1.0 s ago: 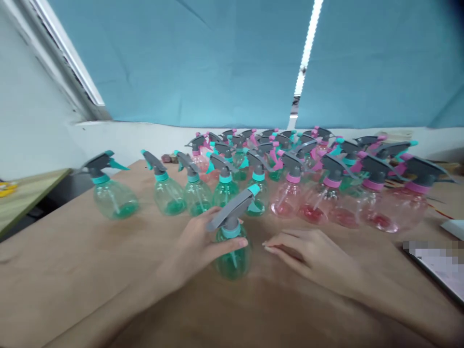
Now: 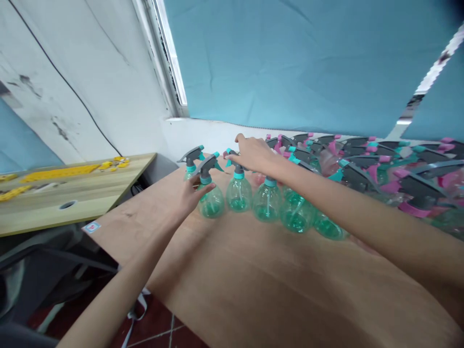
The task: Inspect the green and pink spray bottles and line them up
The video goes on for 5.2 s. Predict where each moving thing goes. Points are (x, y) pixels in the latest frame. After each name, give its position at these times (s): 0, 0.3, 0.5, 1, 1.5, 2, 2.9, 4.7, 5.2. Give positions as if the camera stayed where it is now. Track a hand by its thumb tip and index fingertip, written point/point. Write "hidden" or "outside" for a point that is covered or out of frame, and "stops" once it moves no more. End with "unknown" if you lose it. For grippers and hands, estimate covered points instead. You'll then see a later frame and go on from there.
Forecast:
green spray bottle with grey trigger: (209, 191) (213, 189) (214, 186) (214, 183) (214, 177) stops
green spray bottle with grey trigger: (239, 186) (240, 184) (241, 183) (238, 188) (235, 198) (238, 225) (363, 284) hidden hidden
left hand: (214, 182)/(211, 181) (216, 180)/(214, 175) (216, 177)/(214, 172) (213, 174)/(211, 170) (203, 177)/(200, 172) (246, 239)/(234, 210) (431, 342)/(372, 275) unknown
right hand: (230, 156)/(238, 142) (230, 160)/(233, 151) (229, 159)/(231, 150) (225, 157)/(228, 154) (216, 165)/(227, 166) (227, 183)/(237, 185) outside/(380, 269) unknown

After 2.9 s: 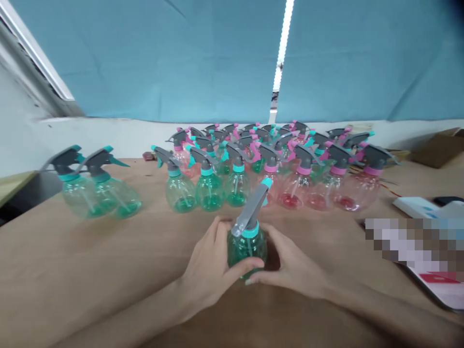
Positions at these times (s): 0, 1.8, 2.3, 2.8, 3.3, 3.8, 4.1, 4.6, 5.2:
green spray bottle with grey trigger: (248, 240) hidden hidden (243, 215) stops

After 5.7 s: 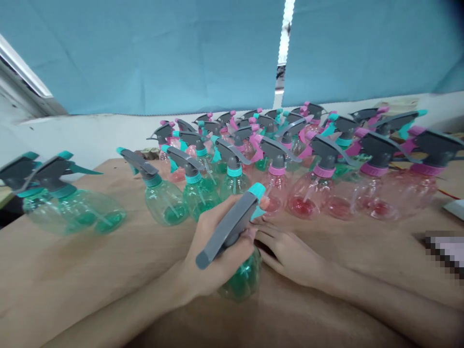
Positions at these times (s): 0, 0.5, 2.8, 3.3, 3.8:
left hand: (250, 230)/(257, 221) (250, 240)/(257, 228) unknown

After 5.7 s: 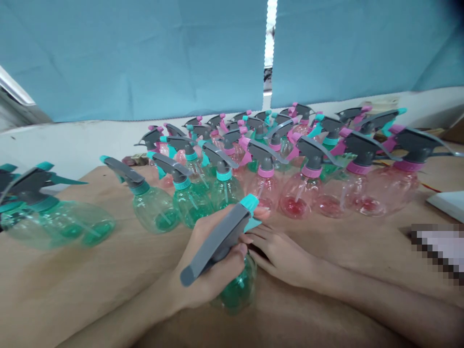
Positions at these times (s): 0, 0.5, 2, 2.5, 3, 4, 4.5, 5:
green spray bottle with grey trigger: (231, 262) hidden hidden (221, 270) (169, 254) (97, 232) (106, 219) (104, 217)
green spray bottle with grey trigger: (149, 199) (149, 199) (149, 199) (149, 199) (149, 199) (149, 199) (151, 207) (147, 209)
right hand: (246, 252)/(236, 244) (247, 252)/(237, 246) (252, 252)/(235, 243) (248, 256)/(236, 242) (248, 260)/(241, 245) (114, 197)/(134, 172) (132, 185)/(147, 183) (130, 187)/(145, 188)

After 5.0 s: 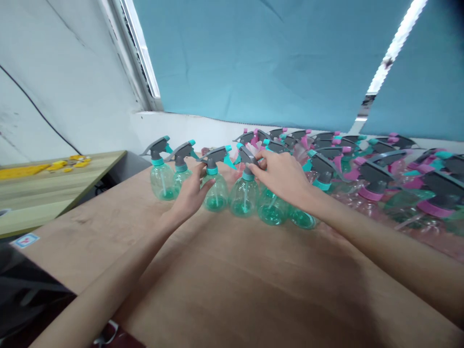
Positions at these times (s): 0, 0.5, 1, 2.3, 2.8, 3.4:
green spray bottle with grey trigger: (245, 187) (244, 189) (242, 211) (341, 269) (336, 265) (337, 267)
left hand: (214, 180)/(211, 165) (215, 179)/(211, 164) (211, 181)/(202, 166) (225, 183)/(202, 174) (219, 188)/(196, 167) (221, 187)/(195, 173)
right hand: (252, 165)/(255, 169) (251, 171)/(252, 164) (247, 190)/(242, 158) (369, 288)/(355, 213) (354, 262)/(343, 213) (353, 262)/(344, 212)

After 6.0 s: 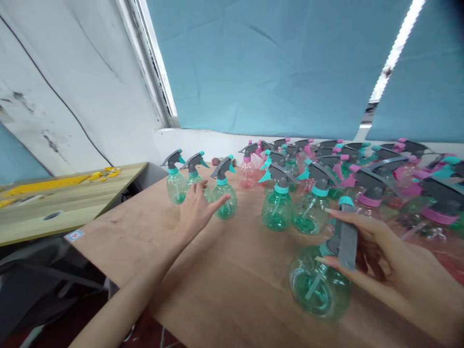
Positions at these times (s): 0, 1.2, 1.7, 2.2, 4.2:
green spray bottle with grey trigger: (326, 269) (308, 246) (346, 268) (353, 267) (357, 256)
left hand: (225, 195)/(207, 183) (328, 278)/(300, 226) (393, 289)/(360, 218) (370, 252)/(375, 245) (375, 256)/(406, 238)
right hand: (331, 259)/(328, 214) (364, 254)/(368, 206) (333, 321)/(328, 255) (358, 327)/(341, 258) (386, 308)/(365, 266)

